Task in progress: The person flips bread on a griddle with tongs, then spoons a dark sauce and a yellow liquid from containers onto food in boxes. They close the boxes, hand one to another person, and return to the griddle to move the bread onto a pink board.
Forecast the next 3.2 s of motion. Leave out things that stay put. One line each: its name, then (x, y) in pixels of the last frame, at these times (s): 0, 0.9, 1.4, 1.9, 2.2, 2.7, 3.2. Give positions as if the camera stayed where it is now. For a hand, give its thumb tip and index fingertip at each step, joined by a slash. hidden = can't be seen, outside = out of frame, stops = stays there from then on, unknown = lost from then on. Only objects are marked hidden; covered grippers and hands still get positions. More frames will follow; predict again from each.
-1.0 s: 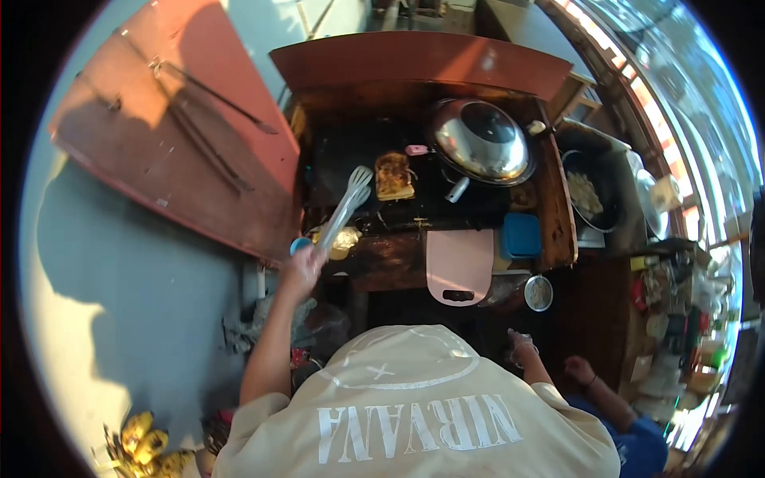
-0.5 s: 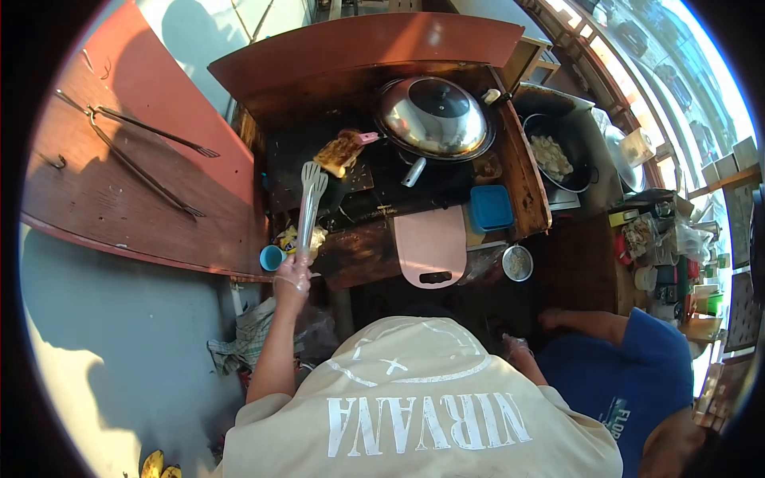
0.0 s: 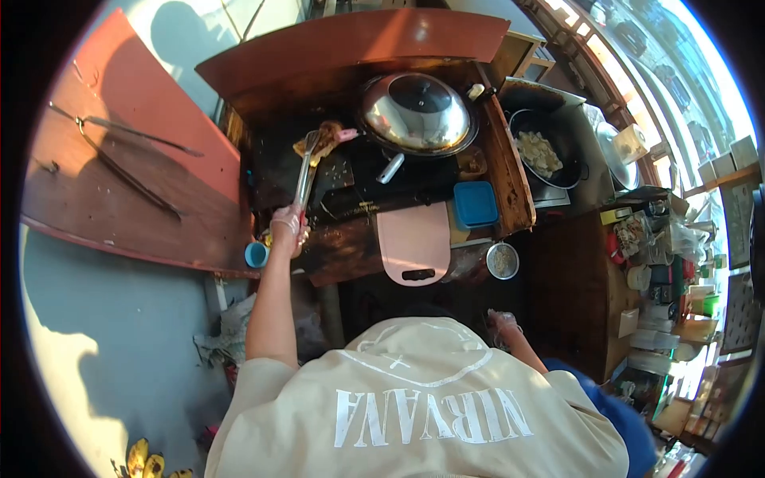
metal tongs with red grips: (304, 182) (228, 245) (143, 175) (131, 197) stops
toasted bread: (318, 141) (341, 242) stops
left hand: (298, 200)/(304, 214) (231, 320)/(220, 308) (78, 175)/(89, 140) (109, 220)/(132, 165) (341, 244)/(340, 234) (476, 84)/(478, 80) (472, 71)/(467, 64)
right hand: (487, 313)/(488, 317) (492, 305)/(490, 296) (488, 301)/(486, 294) (500, 314)/(499, 312) (523, 325)/(520, 313) (528, 349)/(528, 345) (534, 365)/(534, 367)

